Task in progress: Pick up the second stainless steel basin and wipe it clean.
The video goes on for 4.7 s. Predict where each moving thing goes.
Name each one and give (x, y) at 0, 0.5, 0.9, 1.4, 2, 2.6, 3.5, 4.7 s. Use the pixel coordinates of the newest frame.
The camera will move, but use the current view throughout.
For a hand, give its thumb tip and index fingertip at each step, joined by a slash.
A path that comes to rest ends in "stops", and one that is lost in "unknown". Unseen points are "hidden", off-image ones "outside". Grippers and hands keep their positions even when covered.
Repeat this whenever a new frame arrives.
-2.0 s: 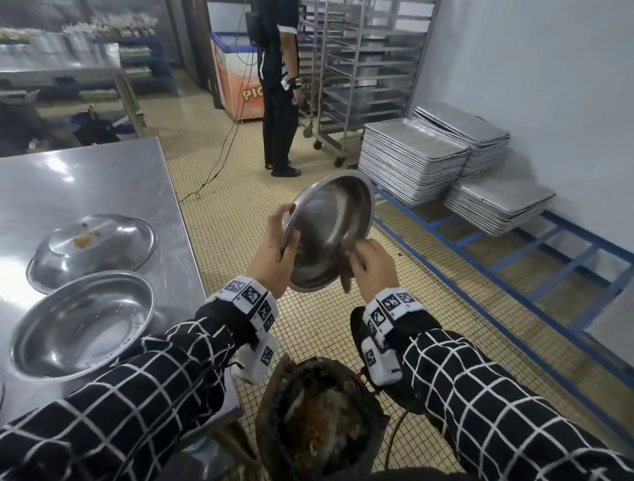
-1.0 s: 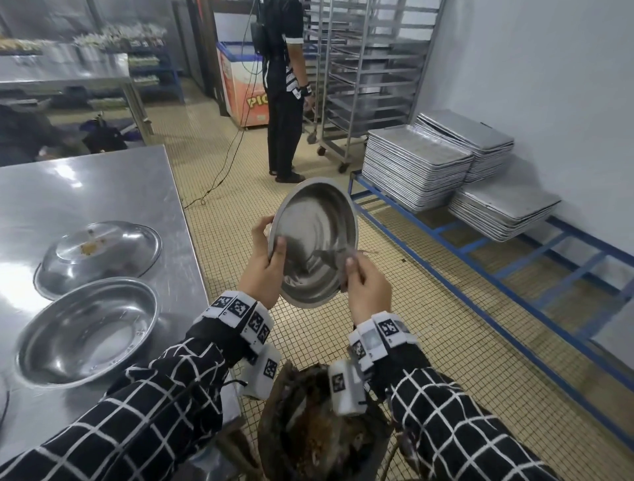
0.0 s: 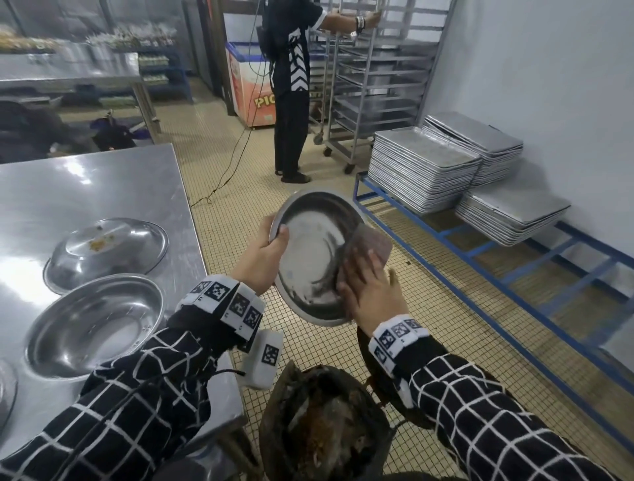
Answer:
stainless steel basin: (319, 257) (322, 308) (329, 258) (287, 256) (298, 258) (312, 307) (283, 244) (284, 279)
small grey-brown wiping cloth: (366, 247) (365, 260) (393, 261) (358, 271) (305, 293) (355, 258) (354, 277) (314, 283)
left hand: (286, 225)/(286, 213) (284, 263)/(291, 279) (299, 274)/(277, 238) (248, 252)/(234, 244) (258, 241)/(252, 223) (266, 263)/(280, 273) (245, 261)/(221, 239) (238, 245)/(237, 240)
right hand: (341, 283)/(344, 257) (355, 264)/(361, 262) (380, 257)/(381, 267) (360, 270)/(355, 266) (295, 326)/(282, 301) (348, 266)/(356, 243) (353, 272)/(347, 277) (314, 306)/(309, 280)

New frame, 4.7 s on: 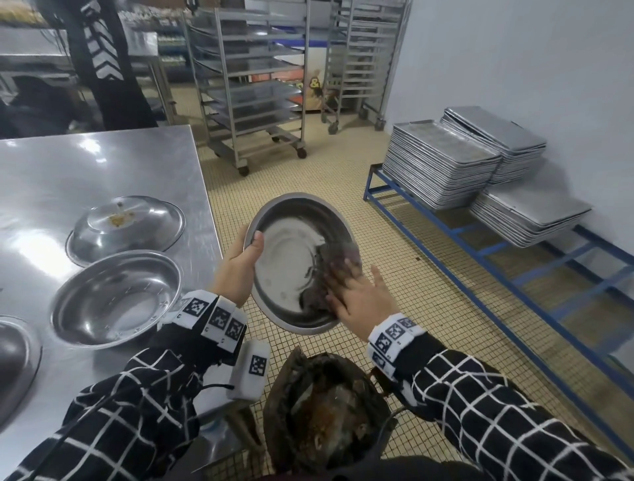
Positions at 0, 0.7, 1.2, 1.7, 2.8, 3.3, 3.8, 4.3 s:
stainless steel basin: (302, 263) (322, 286) (338, 270) (339, 265) (334, 223) (320, 222) (324, 265) (313, 218)
small grey-brown wiping cloth: (330, 270) (357, 246) (392, 243) (404, 257) (399, 236) (384, 238) (378, 230) (368, 256)
left hand: (261, 226)/(257, 222) (270, 244)/(284, 258) (282, 241)/(299, 244) (289, 246)/(301, 254) (290, 238)/(299, 238) (264, 221)/(289, 229) (275, 224)/(296, 234) (261, 213)/(278, 213)
right hand: (329, 292)/(325, 266) (365, 248)/(365, 258) (391, 246)/(389, 252) (405, 254)/(402, 262) (395, 235)/(397, 237) (381, 235)/(385, 237) (382, 233)/(380, 234) (375, 251)/(367, 257)

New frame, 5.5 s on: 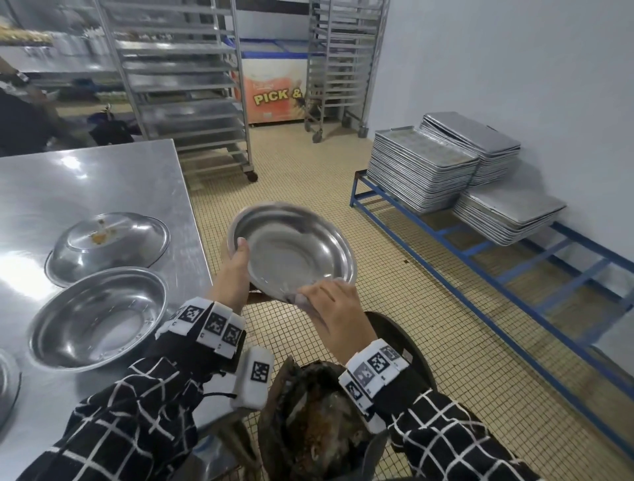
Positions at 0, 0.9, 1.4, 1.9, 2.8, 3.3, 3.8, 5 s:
stainless steel basin: (292, 254) (305, 242) (298, 246) (310, 253) (304, 301) (303, 303) (313, 309) (315, 296)
small grey-brown wiping cloth: (305, 300) (334, 258) (346, 251) (344, 214) (348, 257) (336, 247) (378, 280) (366, 262)
left hand: (246, 236)/(244, 237) (256, 216)/(274, 223) (244, 215)/(263, 221) (257, 221)/(276, 226) (276, 249)/(281, 268) (298, 256)/(291, 275) (274, 279)/(276, 280) (282, 256)/(294, 272)
right hand: (301, 304)/(302, 297) (315, 286)/(323, 249) (341, 266)/(355, 234) (323, 239)/(338, 205) (349, 271)/(347, 257) (345, 269)/(345, 247) (373, 273)/(366, 274) (365, 274)/(369, 258)

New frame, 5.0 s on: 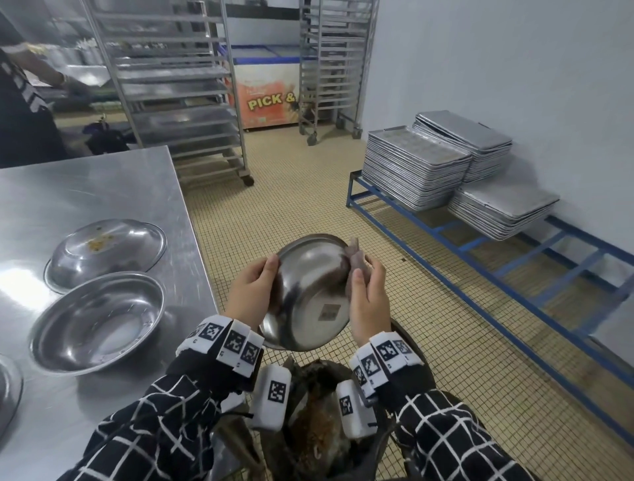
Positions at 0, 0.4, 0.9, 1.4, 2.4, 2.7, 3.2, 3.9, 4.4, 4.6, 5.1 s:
stainless steel basin: (308, 293) (309, 287) (316, 294) (309, 319) (305, 284) (309, 287) (309, 319) (305, 293) (311, 281) (307, 281) (313, 276)
small grey-brown wiping cloth: (357, 258) (351, 239) (382, 266) (325, 251) (335, 232) (377, 260) (319, 258) (326, 237) (315, 243) (358, 246) (363, 301)
left hand: (275, 254)/(287, 270) (299, 261)/(294, 270) (276, 275)/(276, 267) (282, 271)/(293, 281) (278, 247)/(295, 259) (258, 255)/(275, 267) (288, 273)/(295, 287) (277, 252)/(293, 265) (276, 255)/(290, 268) (266, 255)/(282, 268) (273, 257)/(266, 252)
right hand: (356, 270)/(360, 254) (353, 256)/(356, 235) (378, 263)/(373, 264) (330, 262)/(331, 241) (335, 247)/(342, 226) (375, 267)/(365, 263) (333, 260)/(330, 264) (338, 254)/(337, 243) (309, 272)/(304, 241) (355, 260)/(349, 252) (355, 274)/(345, 270)

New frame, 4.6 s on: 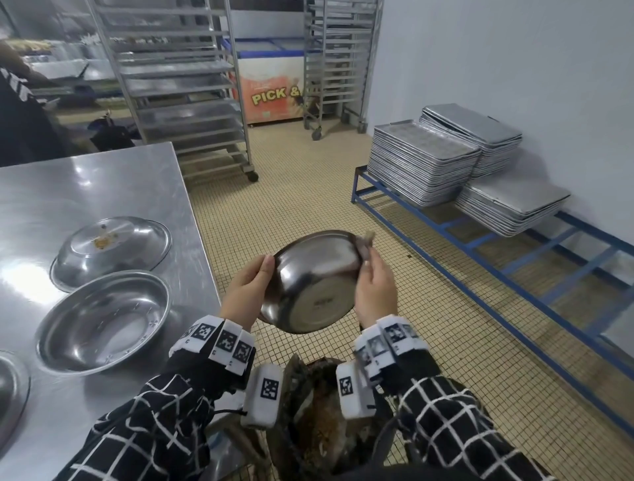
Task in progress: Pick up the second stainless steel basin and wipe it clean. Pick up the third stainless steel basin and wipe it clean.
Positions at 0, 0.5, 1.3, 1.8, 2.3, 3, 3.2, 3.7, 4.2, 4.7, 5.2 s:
stainless steel basin: (314, 282) (320, 276) (81, 235) (11, 251) (4, 280) outside outside stops
stainless steel basin: hidden hidden outside outside outside outside outside outside outside outside (135, 226)
small grey-brown wiping cloth: (366, 245) (371, 302) (157, 221) hidden hidden outside outside outside outside outside (153, 232)
left hand: (272, 255)/(289, 268) (279, 257)/(273, 252) outside outside outside outside outside outside outside outside outside/(10, 245)
right hand: (363, 260)/(356, 251) (363, 275)/(352, 270) (129, 224)/(137, 223) (59, 233)/(62, 229) (38, 260)/(61, 254) outside outside outside outside outside (133, 229)/(158, 234)

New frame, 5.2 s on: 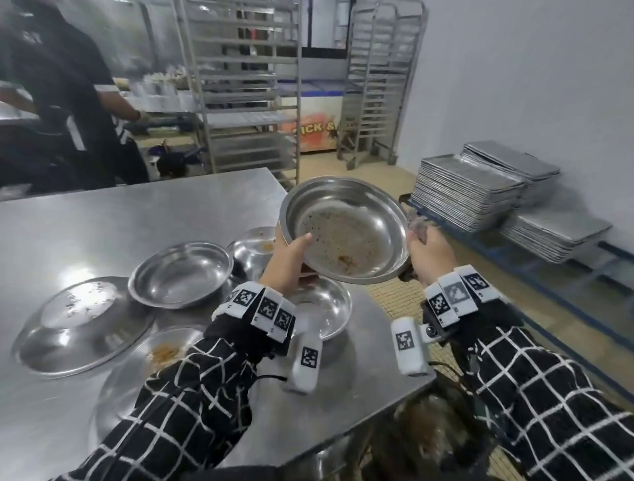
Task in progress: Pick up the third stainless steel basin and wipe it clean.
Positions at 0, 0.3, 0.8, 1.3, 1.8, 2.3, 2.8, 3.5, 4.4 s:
stainless steel basin: (346, 229) (449, 237) (506, 264) (492, 270) (488, 261) (497, 253) (499, 229) (509, 225) (505, 231)
small grey-brown wiping cloth: (417, 228) (532, 241) (599, 258) (524, 238) (485, 261) (513, 245) (498, 258) (493, 258) (507, 246)
left hand: (314, 234)/(312, 234) (434, 234)/(420, 230) (487, 234)/(497, 256) (495, 225)/(489, 237) (489, 215)/(480, 210) (497, 207)/(492, 206) (501, 207)/(499, 192) (503, 203)/(511, 185) (502, 203)/(500, 192)
right hand: (412, 225)/(408, 231) (535, 243)/(529, 240) (600, 263)/(589, 257) (525, 247)/(523, 235) (502, 269)/(489, 257) (522, 264)/(509, 250) (515, 258)/(505, 249) (508, 266)/(495, 259) (495, 253)/(486, 236)

